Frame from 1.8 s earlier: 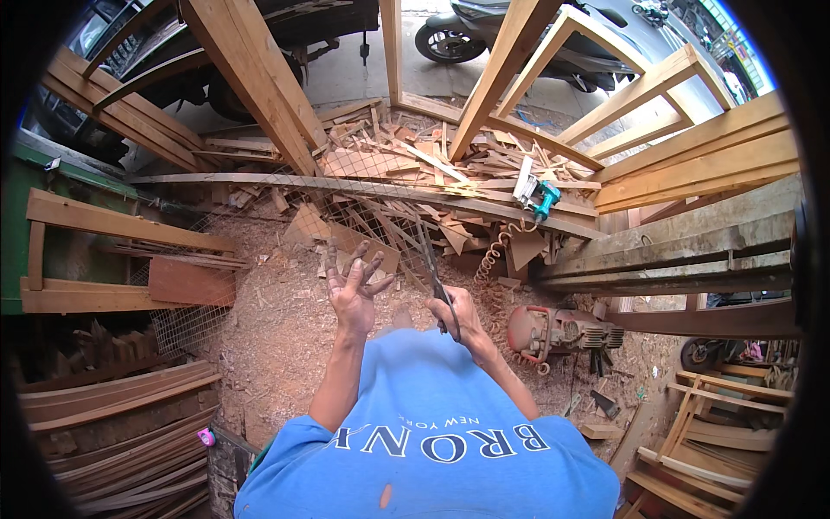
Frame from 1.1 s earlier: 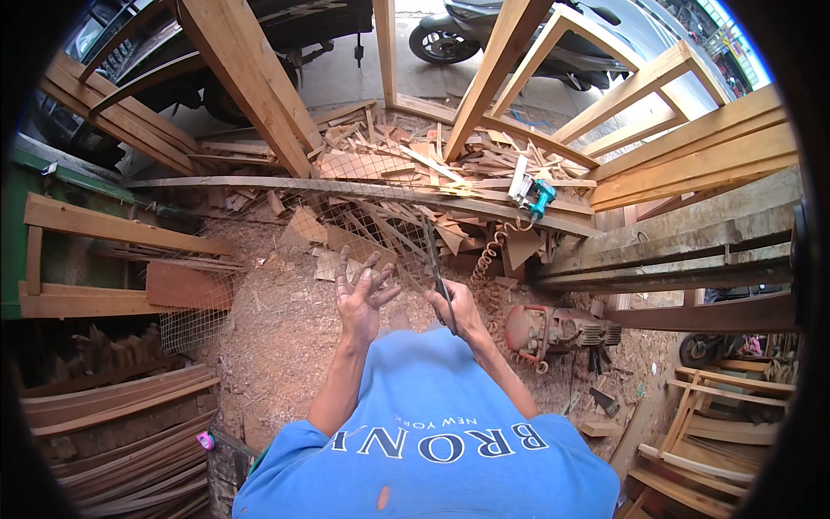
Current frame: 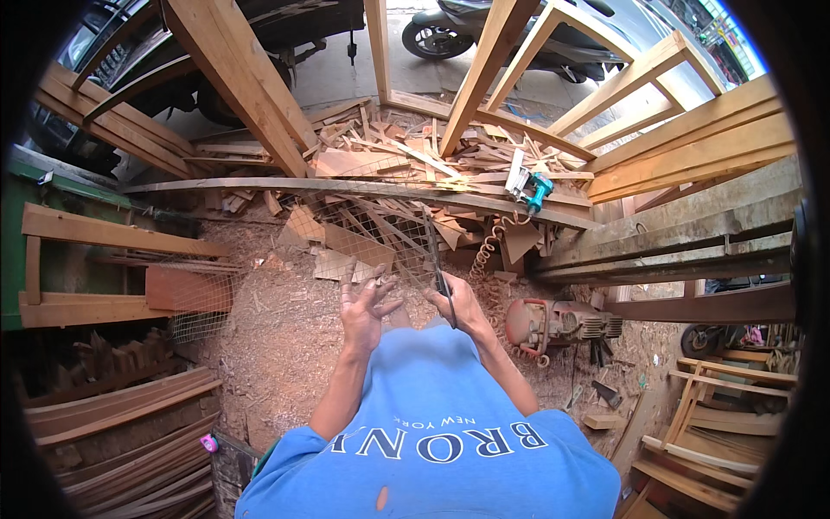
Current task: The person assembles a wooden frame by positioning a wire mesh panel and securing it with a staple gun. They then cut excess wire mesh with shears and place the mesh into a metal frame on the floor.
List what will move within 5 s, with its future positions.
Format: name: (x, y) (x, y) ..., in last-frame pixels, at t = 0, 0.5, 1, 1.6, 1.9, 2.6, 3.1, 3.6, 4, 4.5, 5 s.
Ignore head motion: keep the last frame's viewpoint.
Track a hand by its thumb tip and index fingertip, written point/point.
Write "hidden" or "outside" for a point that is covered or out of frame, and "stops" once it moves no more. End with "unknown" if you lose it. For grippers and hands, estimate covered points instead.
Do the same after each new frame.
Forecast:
wire mesh panel: (311, 252) (316, 248) (316, 249) (318, 255) (320, 254) (318, 252) (319, 251) (322, 255) stops
left hand: (371, 283)/(352, 261) (370, 281)/(354, 260) (371, 284)/(356, 261) (376, 297)/(360, 273) (377, 296)/(364, 274) (373, 292)/(357, 271) (380, 305)/(368, 283) stops

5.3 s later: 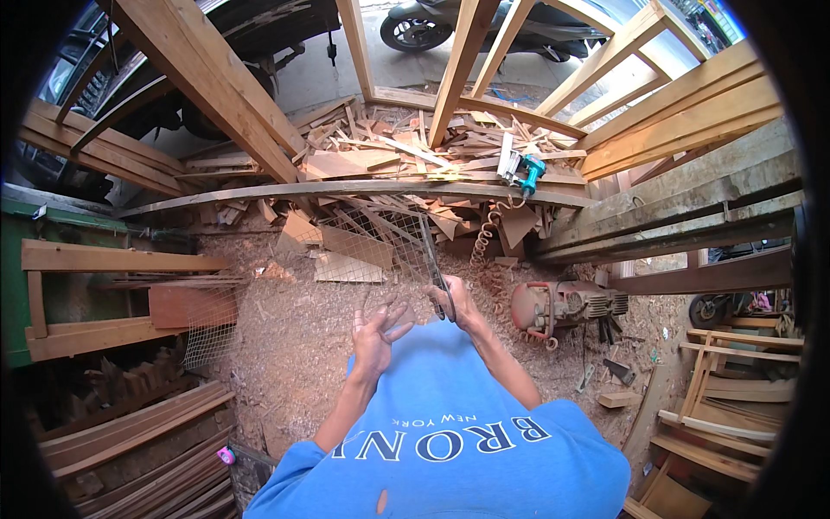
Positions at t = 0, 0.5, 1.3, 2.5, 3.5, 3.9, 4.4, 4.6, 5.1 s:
large metal shears: (434, 267) (435, 272) (438, 268) (476, 250) (481, 186) (496, 189) (446, 258) (444, 252) (450, 246)
wire mesh panel: (319, 266) (322, 267) (345, 292) (393, 269) (376, 212) (324, 192) (315, 179) (324, 182) (317, 193)
left hand: (384, 310)/(367, 290) (382, 311)/(366, 293) (382, 311)/(389, 302) (414, 285)/(427, 254) (393, 242)/(404, 226) (379, 211)/(364, 181) (350, 200)/(331, 171) (355, 206)/(337, 178) (363, 210)/(341, 184)
right hand: (424, 286)/(435, 298) (425, 286)/(436, 298) (427, 285)/(441, 283) (460, 259)/(461, 266) (448, 225)/(454, 209) (473, 200)/(472, 205) (440, 278)/(440, 284) (430, 271)/(444, 278) (437, 264)/(442, 269)

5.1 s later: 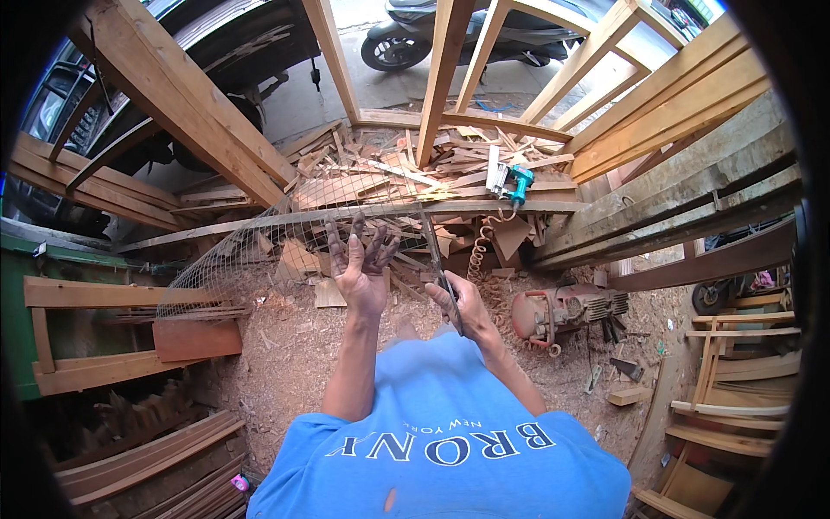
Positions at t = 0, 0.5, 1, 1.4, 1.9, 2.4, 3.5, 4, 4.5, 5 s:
large metal shears: (438, 270) (436, 275) (436, 277) (436, 277) (436, 280) (437, 284) (436, 283) (432, 287) stops
wire mesh panel: (306, 230) (311, 232) (308, 235) (308, 237) (307, 240) (307, 244) stops
left hand: (351, 243)/(328, 218) (352, 248)/(330, 225) (354, 251)/(330, 227) (353, 251)/(332, 228) (353, 252)/(332, 230) (352, 255)/(332, 234) (354, 254)/(333, 235) (347, 256)/(327, 237) unknown
right hand: (426, 290)/(433, 293) (425, 292)/(436, 301) (425, 294)/(437, 303) (425, 296)/(436, 302) (426, 300)/(437, 304) (427, 297)/(438, 307) (426, 296)/(440, 310) (434, 305)/(438, 324) (421, 305)/(434, 323) (422, 309)/(435, 321)

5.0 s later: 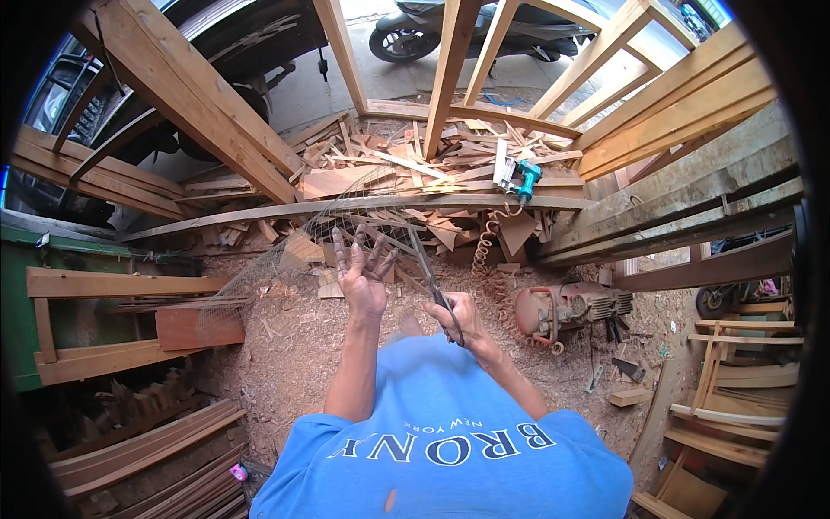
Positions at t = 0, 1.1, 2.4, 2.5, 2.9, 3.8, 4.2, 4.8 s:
large metal shears: (433, 285) (471, 261) (438, 301) (437, 297) stops
wire mesh panel: (313, 237) (305, 236) (308, 255) (307, 257) stops
left hand: (354, 247)/(336, 231) (340, 251)/(322, 233) (353, 259)/(332, 240) stops
right hand: (425, 304)/(438, 316) (447, 271)/(447, 278) (430, 319)/(440, 331) (427, 313)/(440, 329) stops

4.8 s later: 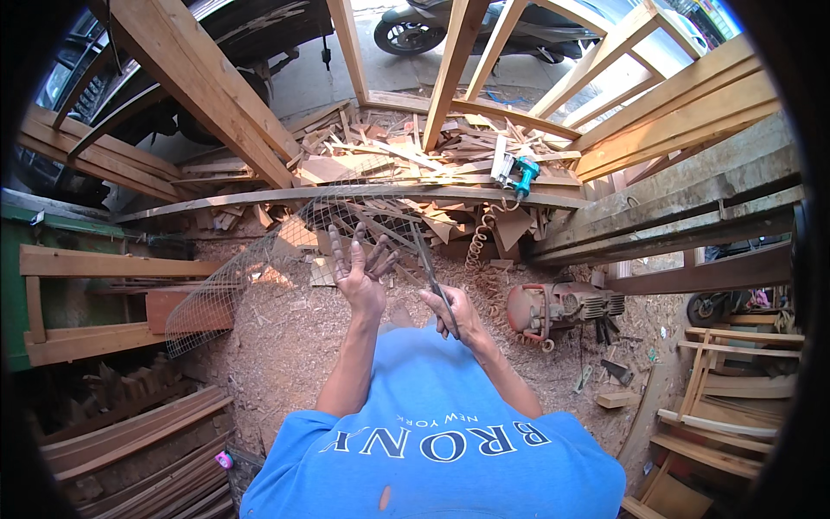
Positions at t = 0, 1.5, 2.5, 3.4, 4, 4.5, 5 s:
wire mesh panel: (303, 243) (304, 239) (307, 246) (313, 251) stops

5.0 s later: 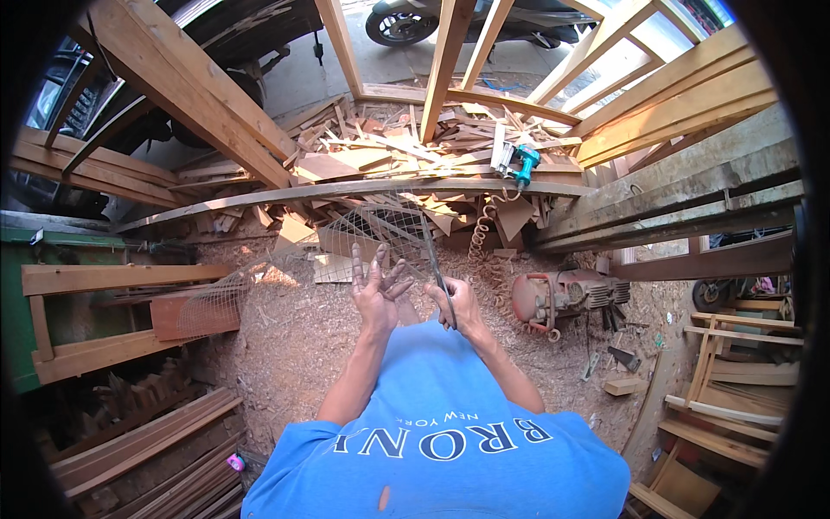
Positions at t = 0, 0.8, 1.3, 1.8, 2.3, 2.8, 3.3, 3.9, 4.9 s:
large metal shears: (437, 272) (460, 264) (481, 208) (458, 208) (476, 216) (478, 214) (475, 231) (447, 276) (447, 280)
wire mesh panel: (315, 258) (307, 256) (302, 253) (300, 257) (310, 252) (316, 246) (319, 244) (318, 241) (323, 255)
right hand: (427, 286)/(437, 300) (461, 281)/(472, 273) (450, 231)/(461, 226) (437, 226)/(448, 222) (452, 228)/(459, 231) (446, 229)/(457, 229) (464, 230)/(458, 235) (442, 290)/(442, 305) (434, 296)/(439, 305)

